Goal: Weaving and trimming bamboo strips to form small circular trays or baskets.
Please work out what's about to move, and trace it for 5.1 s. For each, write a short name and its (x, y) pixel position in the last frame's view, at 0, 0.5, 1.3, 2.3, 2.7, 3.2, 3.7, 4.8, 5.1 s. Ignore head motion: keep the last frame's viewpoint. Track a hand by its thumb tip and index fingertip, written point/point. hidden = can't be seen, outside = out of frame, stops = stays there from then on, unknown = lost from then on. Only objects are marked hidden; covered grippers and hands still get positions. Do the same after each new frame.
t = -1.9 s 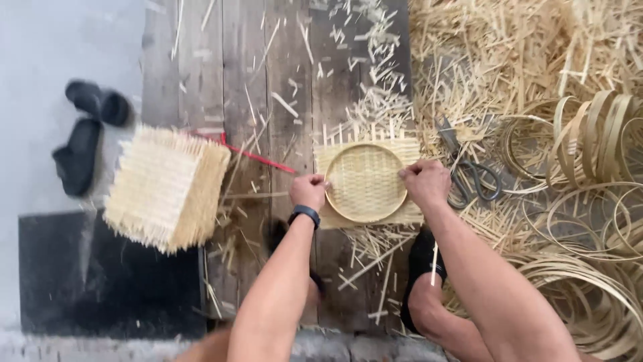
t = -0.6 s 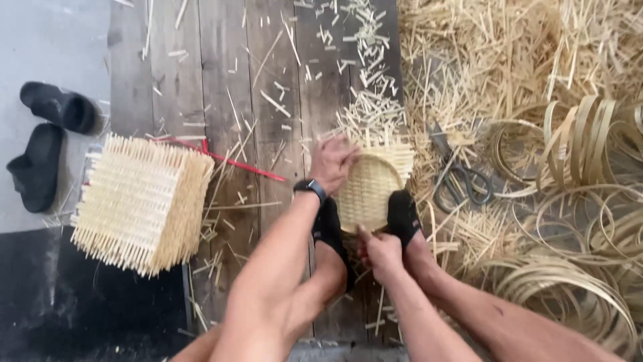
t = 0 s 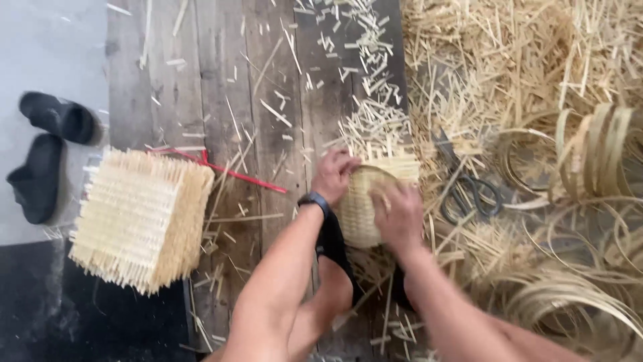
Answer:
round wooden mold: hidden hidden hidden (359, 204) (371, 197) (368, 203) (367, 210) (363, 202) (367, 201)
large metal scissors: (461, 180) (461, 180) (461, 180) (454, 184) (469, 193) (423, 196) (429, 198) (427, 191) (435, 197)
left hand: (354, 164)/(358, 159) (351, 160)/(348, 162) (326, 177)/(324, 182) (389, 204)/(343, 174) (388, 218)/(381, 170) (392, 219)/(363, 180) (380, 231)/(372, 184) (387, 225)/(361, 177) (397, 218)/(361, 178)
right hand: (372, 192)/(374, 185) (367, 153)/(367, 153) (365, 156)/(374, 174) (462, 206)/(474, 191) (452, 210)/(456, 209) (439, 210)/(448, 198) (449, 201)/(455, 199) (440, 200)/(450, 199) (437, 219)/(458, 199)

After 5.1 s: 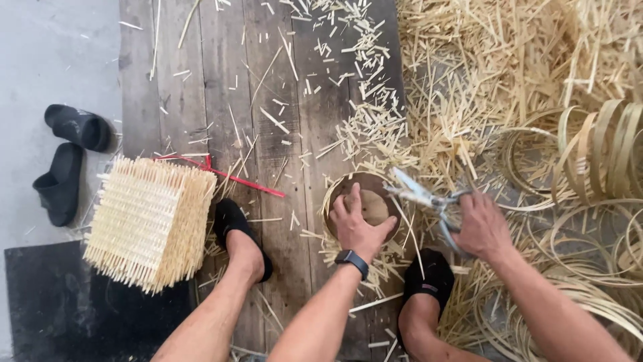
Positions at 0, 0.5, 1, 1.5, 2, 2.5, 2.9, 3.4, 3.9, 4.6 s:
bamboo hoop: (362, 209) (363, 211) (364, 216) (360, 213) (364, 212) (364, 214) (364, 214) (366, 216) (365, 218) (374, 223)
round wooden mold: (365, 209) (366, 211) (366, 217) (362, 214) (365, 212) (365, 214) (366, 213) (367, 216) (365, 216) (372, 228)
large metal scissors: (438, 204) (434, 207) (436, 206) (430, 202) (429, 198) (428, 198) (428, 197) (432, 201) (468, 190) (470, 193)
left hand: (394, 226)/(358, 186) (394, 228)/(361, 186) (381, 242)/(375, 195) (387, 245)/(369, 194) (376, 241)/(374, 193) (386, 233)/(360, 185) (386, 229)/(362, 185) (378, 240)/(380, 195) (386, 233)/(358, 188) (376, 184)/(372, 182)
right hand: (439, 227)/(462, 207) (453, 219)/(459, 219) (445, 217)/(462, 215) (444, 211)/(454, 207) (448, 204)/(457, 200) (435, 206)/(455, 195) (440, 205)/(456, 199) (441, 210)/(454, 198) (459, 204)/(485, 204) (404, 210)/(407, 211)

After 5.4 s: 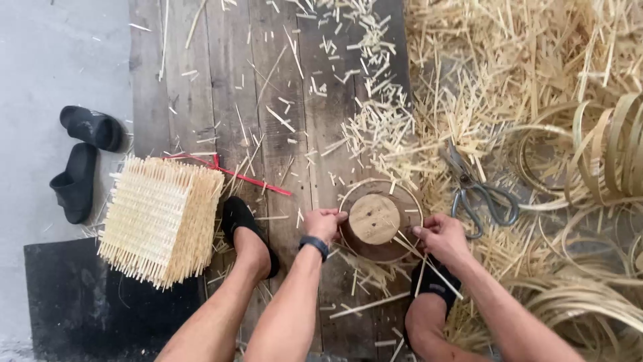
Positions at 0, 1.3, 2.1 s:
woven bamboo mat: hidden (373, 201) (352, 231)
bamboo hoop: (381, 221) (374, 202) (352, 231)
round wooden mold: (379, 221) (384, 221) (435, 216)
left hand: (344, 214)/(339, 212) (365, 217)/(359, 197) (318, 226)/(316, 227)
right hand: (415, 231)/(420, 230) (382, 213)/(381, 210) (462, 214)/(443, 218)

